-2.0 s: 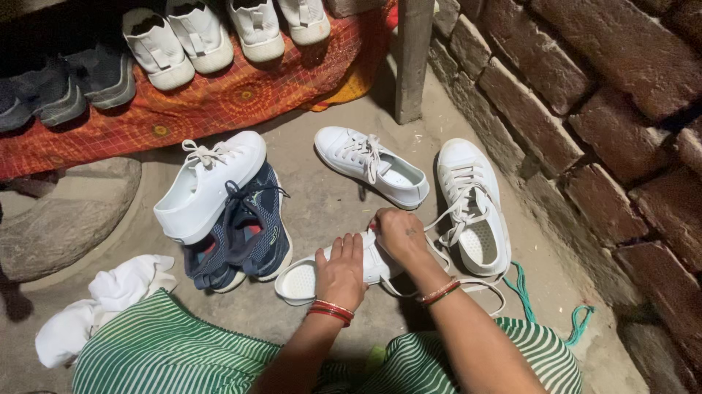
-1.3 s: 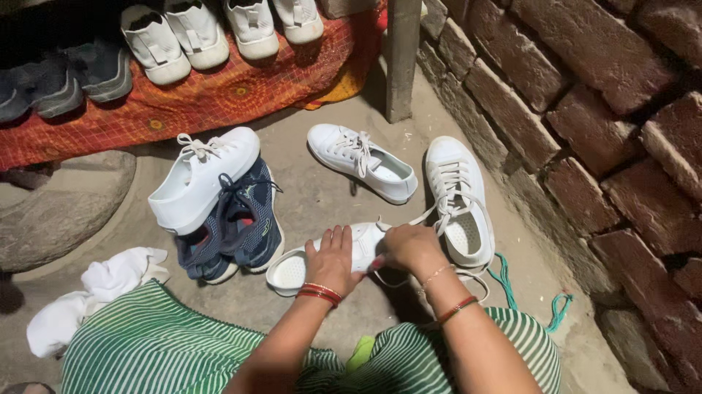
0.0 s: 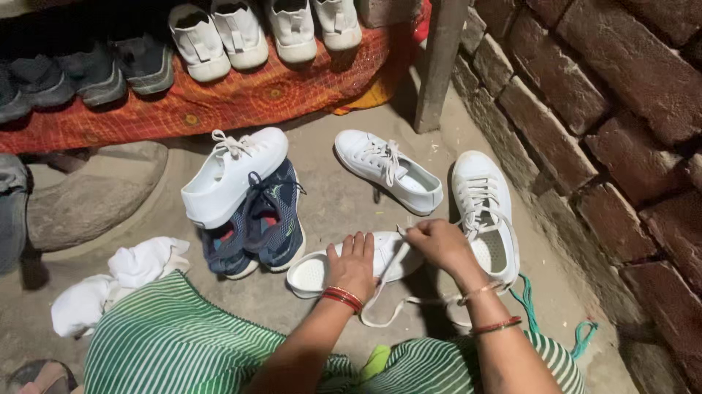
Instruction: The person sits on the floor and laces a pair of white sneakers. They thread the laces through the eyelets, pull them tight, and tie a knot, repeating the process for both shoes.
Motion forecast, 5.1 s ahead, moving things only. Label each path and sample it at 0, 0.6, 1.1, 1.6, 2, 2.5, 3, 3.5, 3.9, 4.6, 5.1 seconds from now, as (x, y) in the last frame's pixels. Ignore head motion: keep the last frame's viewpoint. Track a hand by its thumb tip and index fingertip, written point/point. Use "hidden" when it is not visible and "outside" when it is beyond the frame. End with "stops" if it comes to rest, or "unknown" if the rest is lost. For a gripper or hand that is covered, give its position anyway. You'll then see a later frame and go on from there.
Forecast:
white sneaker: (353, 265) (366, 270) (357, 264) (357, 264) (357, 264) (371, 264) (363, 269) (317, 195) (323, 175) stops
off-white shoelace: (397, 274) (417, 282) (449, 206) (374, 236) (375, 257) (315, 144) (329, 142) stops
white sneaker: (388, 172) (388, 172) (388, 172) (388, 172) (388, 172) (388, 172) (396, 170) (400, 230) (402, 245) (370, 275) (374, 272)
off-white shoelace: (384, 159) (384, 159) (384, 159) (384, 159) (384, 159) (384, 159) (384, 159) (393, 222) (397, 227) (365, 266) (377, 252)
left hand: (372, 280)/(366, 234) (389, 295)/(374, 230) (362, 237)/(368, 240) (387, 254)/(378, 227) (373, 248)/(364, 229) (344, 241)/(328, 223) (343, 303)/(340, 255) (332, 203)/(330, 172) (391, 255)/(382, 219) (347, 263)/(358, 273) (353, 262)/(365, 274)
right hand: (410, 233)/(414, 238) (410, 256)/(419, 252) (561, 163)/(555, 154) (377, 261)/(375, 246) (419, 244)/(416, 235) (413, 246)/(418, 225) (421, 221)/(421, 188) (406, 273)/(412, 265) (422, 236)/(416, 210) (387, 270)/(381, 253) (401, 209)/(397, 212)

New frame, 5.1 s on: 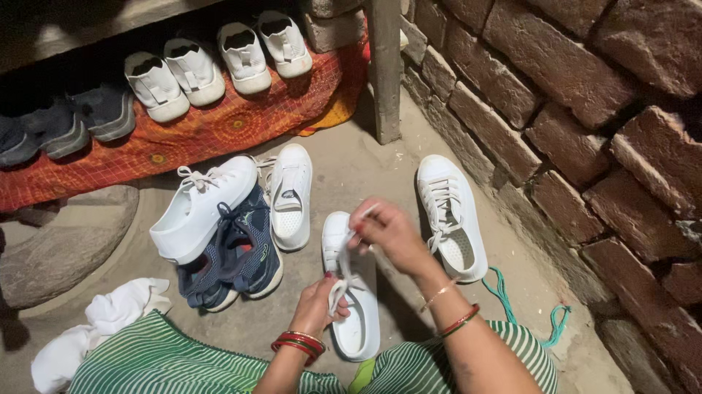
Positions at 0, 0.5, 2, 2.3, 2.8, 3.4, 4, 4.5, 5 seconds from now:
white sneaker: (350, 286) (356, 286) (371, 275) (372, 272) (360, 262) (360, 280) (359, 284) (361, 278) (362, 284)
off-white shoelace: (346, 266) (357, 265) (360, 258) (363, 249) (355, 251) (355, 260) (353, 261) (311, 263) (328, 280)
left hand: (329, 279)/(343, 288) (338, 275)/(352, 283) (356, 274)/(354, 258) (364, 273)/(361, 262) (317, 257)/(324, 253) (338, 263)/(341, 261) (356, 284)/(348, 277) (197, 250)/(204, 247) (340, 301)/(321, 270)
right hand: (357, 223)/(355, 226) (398, 216)/(410, 192) (372, 282)/(377, 250) (380, 277)/(385, 254) (380, 264)/(384, 251) (369, 271)/(373, 259) (368, 279)/(370, 269) (381, 274)/(380, 265) (371, 284)/(359, 273)

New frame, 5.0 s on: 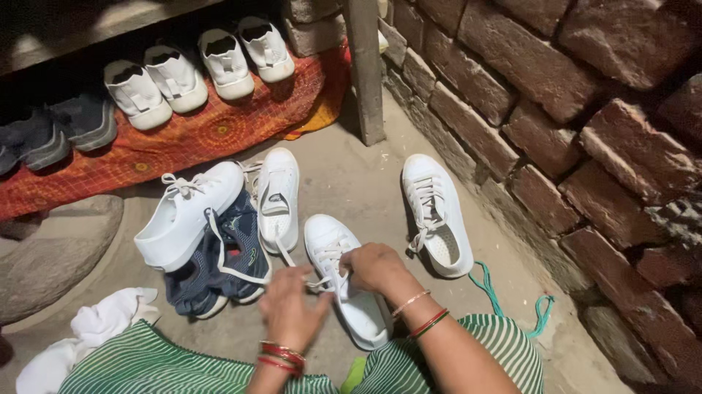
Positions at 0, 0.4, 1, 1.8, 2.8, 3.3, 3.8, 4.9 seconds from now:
white sneaker: (347, 281) (340, 272) (343, 265) (339, 269) (341, 278) (336, 278) (343, 277) (341, 272)
off-white shoelace: (313, 279) (313, 269) (319, 258) (316, 263) (328, 262) (330, 258) (342, 253) (339, 254)
left hand: (326, 299)/(307, 270) (323, 296)/(313, 259) (320, 283)/(319, 273) (323, 281)/(317, 283) (320, 293)/(314, 293) (311, 277)/(312, 247) (342, 267)/(341, 262) (346, 259)/(341, 259)
right hand: (356, 281)/(345, 271) (340, 264)/(345, 263) (341, 272)/(348, 254) (340, 258)/(343, 249) (379, 223)/(399, 194) (346, 277)/(359, 255) (356, 274)/(369, 270) (363, 255)/(366, 250)

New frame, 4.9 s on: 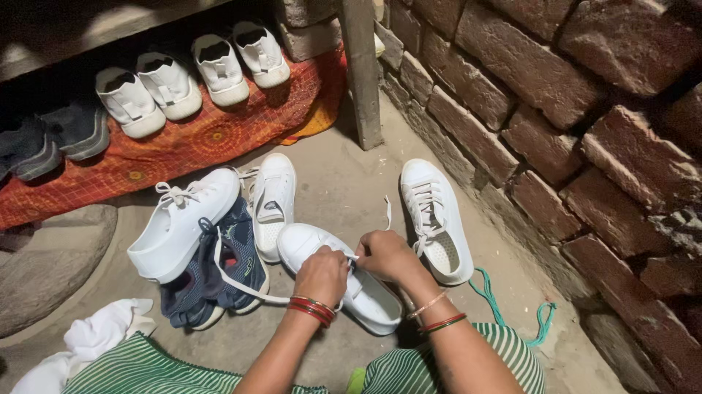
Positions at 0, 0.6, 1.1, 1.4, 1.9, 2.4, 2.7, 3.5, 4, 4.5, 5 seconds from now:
white sneaker: (340, 278) (358, 269) (357, 277) (355, 274) (352, 276) (339, 288) (333, 287) (332, 284) (331, 284) (331, 282) (335, 296)
off-white shoelace: (338, 260) (317, 276) (335, 257) (335, 256) (324, 269) (323, 262) (324, 264) (331, 257) (319, 263) (330, 256) (328, 269)
left hand: (344, 265)/(340, 266) (271, 276)/(282, 286) (349, 271)/(346, 261) (319, 261)/(323, 256) (317, 282)/(300, 264) (305, 284)/(304, 270) (315, 290)/(309, 281) (305, 284)/(300, 282) (309, 285)/(303, 282) (302, 284)/(296, 281) (314, 289)/(311, 283)
right hand: (362, 261)/(364, 256) (375, 248)/(381, 241) (365, 270)/(373, 262) (365, 265)/(373, 260) (352, 271)/(351, 253) (357, 241)/(357, 251) (360, 254)/(368, 251) (408, 211)/(425, 213) (324, 277)/(329, 271) (403, 205)/(405, 207) (353, 258)/(344, 256)

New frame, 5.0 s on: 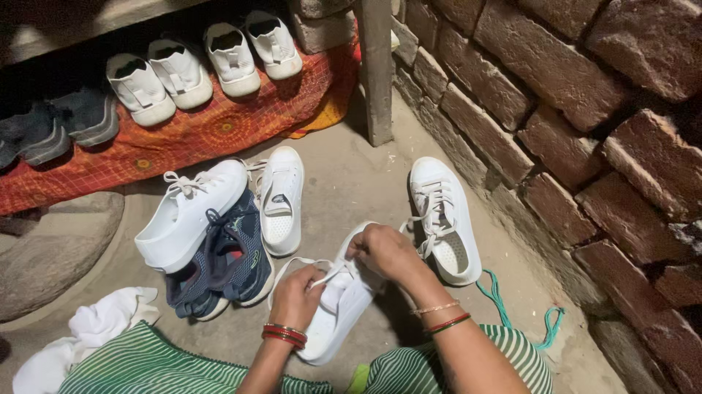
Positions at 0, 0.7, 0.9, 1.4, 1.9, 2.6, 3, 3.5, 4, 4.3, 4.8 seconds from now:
white sneaker: (343, 293) (339, 297) (338, 296) (340, 284) (336, 286) (334, 284) (337, 283) (333, 278) (329, 280) (338, 288) (338, 293)
off-white shoelace: (337, 266) (347, 281) (346, 284) (360, 277) (352, 280) (350, 275) (362, 254) (349, 276) (350, 263) (361, 252) (367, 263)
left hand: (321, 285)/(319, 279) (338, 304)/(337, 296) (336, 298)/(337, 290) (337, 298)/(337, 291) (337, 292)/(334, 284) (337, 294)/(334, 282) (336, 297)/(336, 288) (334, 288)/(335, 279) (332, 290)/(332, 281) (337, 302)/(340, 293) (336, 306)/(337, 299)
right hand: (362, 255)/(353, 253) (359, 292)/(352, 293) (348, 281)/(349, 279) (380, 225)/(380, 220) (353, 273)/(346, 275) (347, 272)/(349, 273) (391, 208)/(387, 202) (359, 266)/(347, 266) (359, 247)/(352, 240) (381, 216)/(377, 206) (396, 205)/(399, 198)

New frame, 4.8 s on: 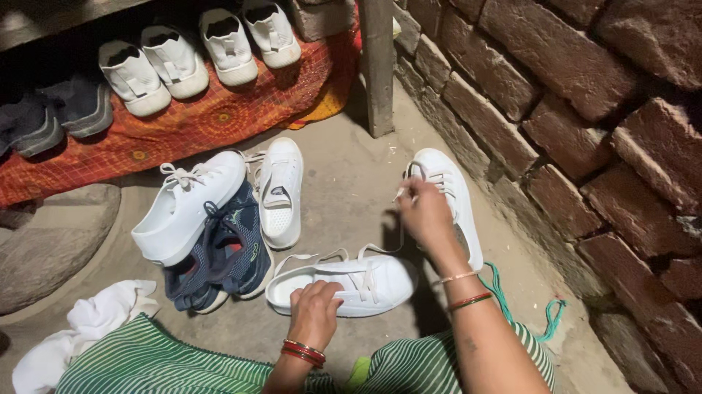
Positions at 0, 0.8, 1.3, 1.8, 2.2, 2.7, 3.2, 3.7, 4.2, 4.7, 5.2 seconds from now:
white sneaker: (342, 288) (336, 280) (342, 283) (340, 284) (336, 284) (349, 289) (344, 289) (327, 288) stops
off-white shoelace: (372, 257) (338, 245) (344, 249) (329, 249) (353, 240) (335, 246) (332, 249) (370, 248) (346, 251) (352, 233) (352, 231)
left hand: (340, 300)/(341, 293) (325, 269)/(324, 257) (321, 264)/(321, 258) (321, 265)/(319, 260) (309, 269)/(307, 264) (324, 272)/(322, 268) (321, 274)/(319, 269) (298, 275)/(295, 272) (309, 276)/(309, 267) (339, 286)/(333, 274) (350, 296)/(339, 280)
right hand: (402, 199)/(404, 192) (335, 267)/(344, 260) (368, 246)/(370, 233) (334, 263)/(340, 259) (402, 211)/(417, 206) (334, 270)/(339, 260) (338, 266)/(345, 258) (471, 185)/(474, 191) (360, 238)/(360, 236) (349, 270)/(357, 258) (347, 249)/(356, 248)

